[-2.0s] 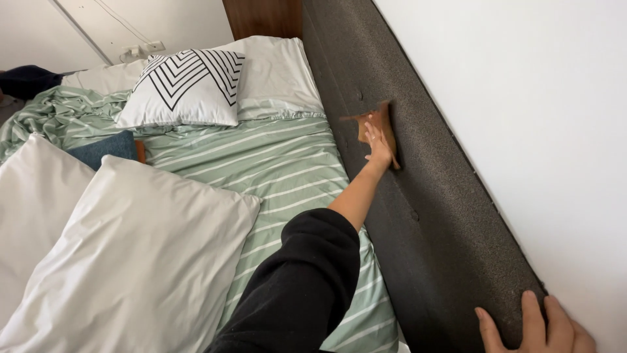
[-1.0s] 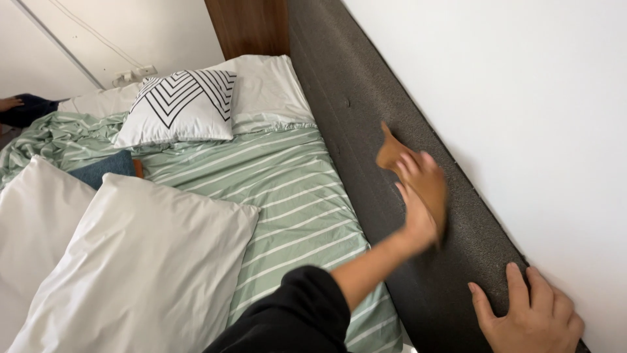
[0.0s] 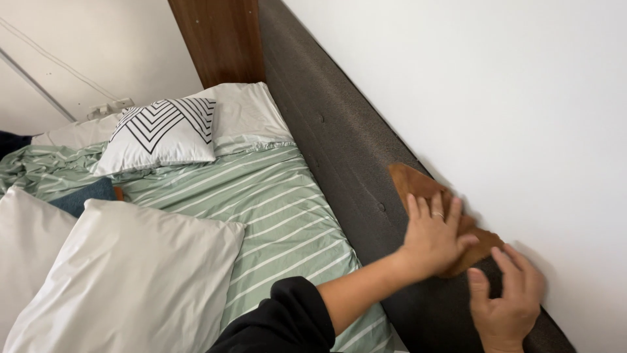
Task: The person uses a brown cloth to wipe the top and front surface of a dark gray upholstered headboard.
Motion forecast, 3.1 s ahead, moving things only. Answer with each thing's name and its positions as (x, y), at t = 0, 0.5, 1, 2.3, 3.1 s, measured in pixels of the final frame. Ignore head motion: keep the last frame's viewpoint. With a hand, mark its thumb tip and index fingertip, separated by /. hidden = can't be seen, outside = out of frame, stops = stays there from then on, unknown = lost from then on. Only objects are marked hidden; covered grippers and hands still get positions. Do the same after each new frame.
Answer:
brown cloth: (441, 218) (449, 213) (423, 169) (434, 195) (388, 152)
left hand: (474, 232)/(455, 194) (404, 151)/(402, 135) (391, 155)/(389, 135) (470, 197)/(446, 166) (413, 158)/(395, 133)
right hand: (477, 268)/(498, 250) (417, 239)/(434, 212) (393, 179)/(400, 150) (472, 220)/(470, 209) (468, 270)/(462, 251)

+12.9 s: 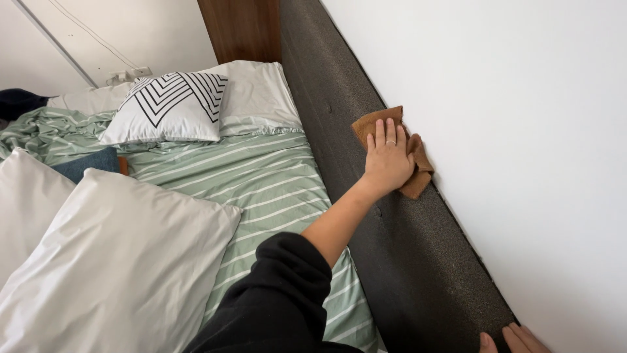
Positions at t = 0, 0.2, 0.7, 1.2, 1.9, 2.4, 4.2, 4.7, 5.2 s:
brown cloth: (395, 150) (422, 199) (395, 144) (464, 249) (441, 196) (466, 231) (457, 227) (506, 293) (535, 331)
left hand: (414, 152)/(400, 125) (444, 211)/(437, 175) (410, 139)/(399, 115) (482, 271)/(483, 233) (467, 234)/(465, 208) (448, 196)/(451, 179) (494, 267)/(480, 209) (463, 173)/(450, 144) (455, 172)/(446, 141)
right hand: (485, 334)/(507, 327) (484, 332)/(507, 327) (492, 330)/(512, 324) (495, 334)/(514, 328) (504, 331)/(520, 328) (534, 337)/(536, 321) (510, 343)/(529, 330) (458, 275)/(480, 245) (509, 334)/(511, 298)

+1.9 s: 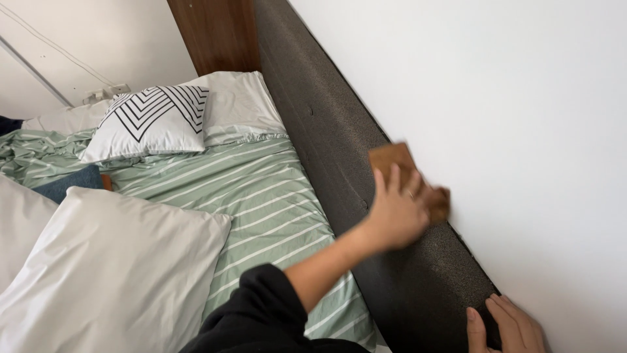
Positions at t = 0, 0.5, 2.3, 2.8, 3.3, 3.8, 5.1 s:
brown cloth: (409, 184) (433, 216) (424, 212) (474, 270) (502, 303) (472, 262) (446, 227)
left hand: (434, 218)/(432, 194) (414, 183)/(416, 168) (459, 246)/(444, 193) (428, 162)/(414, 135) (421, 162)/(411, 133) (419, 160)/(410, 133) (423, 146)/(408, 136)
right hand: (474, 305)/(488, 301) (499, 307)/(501, 293) (488, 320)/(504, 306) (430, 258)/(447, 227) (480, 309)/(479, 274) (434, 248)/(439, 217) (410, 223)/(413, 199)

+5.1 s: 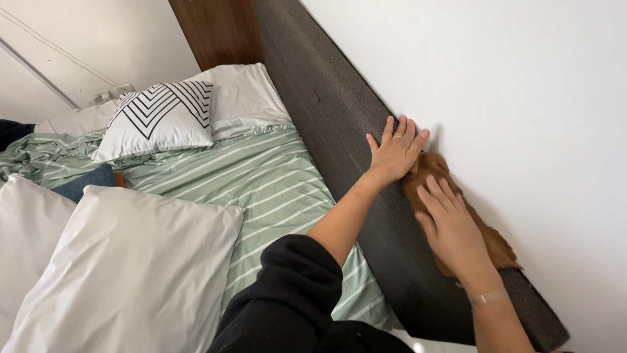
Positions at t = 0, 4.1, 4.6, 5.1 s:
brown cloth: (454, 216) (356, 127) (422, 174) (447, 197)
left hand: (428, 132)/(412, 123) (358, 130)/(356, 106) (452, 190)/(443, 163) (479, 220)/(471, 188)

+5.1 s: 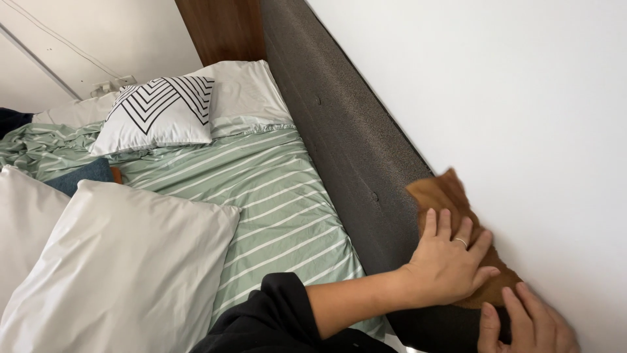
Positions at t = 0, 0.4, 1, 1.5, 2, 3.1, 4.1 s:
brown cloth: (460, 240) (461, 242) (455, 216) (515, 317) (451, 219) (452, 220) (377, 114)
left hand: (497, 273)/(488, 231) (417, 142)/(408, 114) (415, 151)/(408, 118) (413, 157)/(402, 122) (412, 155)/(402, 121) (443, 161)/(432, 131) (396, 114)/(391, 93)
right hand: (492, 303)/(509, 290) (493, 286)/(495, 280) (427, 226)/(439, 200) (496, 337)/(504, 302) (428, 234)/(431, 205) (416, 200)/(415, 178) (501, 308)/(521, 298)

